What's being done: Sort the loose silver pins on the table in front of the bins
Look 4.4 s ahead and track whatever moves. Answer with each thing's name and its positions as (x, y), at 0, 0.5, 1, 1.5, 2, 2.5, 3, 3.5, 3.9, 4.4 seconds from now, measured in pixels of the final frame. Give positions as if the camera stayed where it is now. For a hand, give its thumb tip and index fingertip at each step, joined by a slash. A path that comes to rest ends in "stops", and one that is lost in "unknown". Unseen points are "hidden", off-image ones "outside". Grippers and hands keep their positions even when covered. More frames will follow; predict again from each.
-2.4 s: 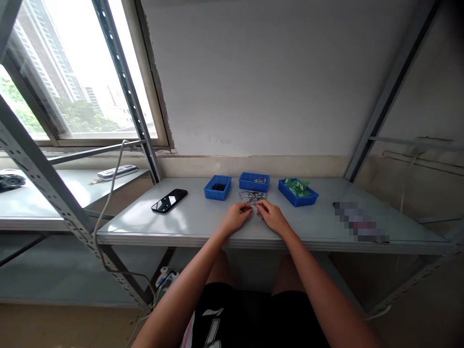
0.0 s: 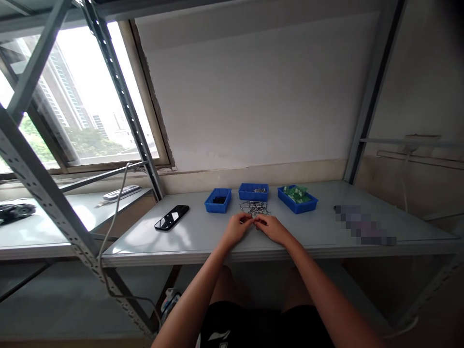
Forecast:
left hand: (254, 219)/(255, 221) (252, 220)/(253, 221) (248, 216)/(247, 213) (247, 219)/(246, 216) (244, 209)/(241, 205) (246, 209)/(244, 205) unknown
right hand: (255, 222)/(254, 226) (257, 218)/(254, 216) (257, 217)/(256, 219) (260, 193)/(262, 189) (274, 195)/(275, 192) (264, 203)/(265, 199) (260, 208)/(260, 204) stops

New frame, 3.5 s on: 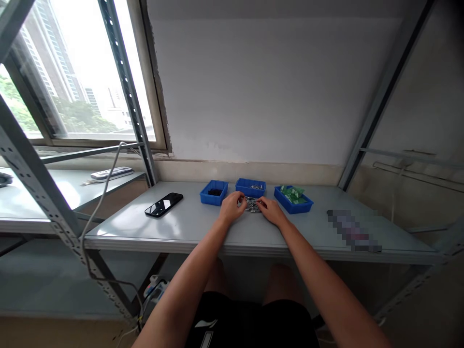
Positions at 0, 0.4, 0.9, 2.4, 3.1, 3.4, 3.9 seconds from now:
left hand: (245, 200)/(246, 198) (254, 206)/(254, 200) stops

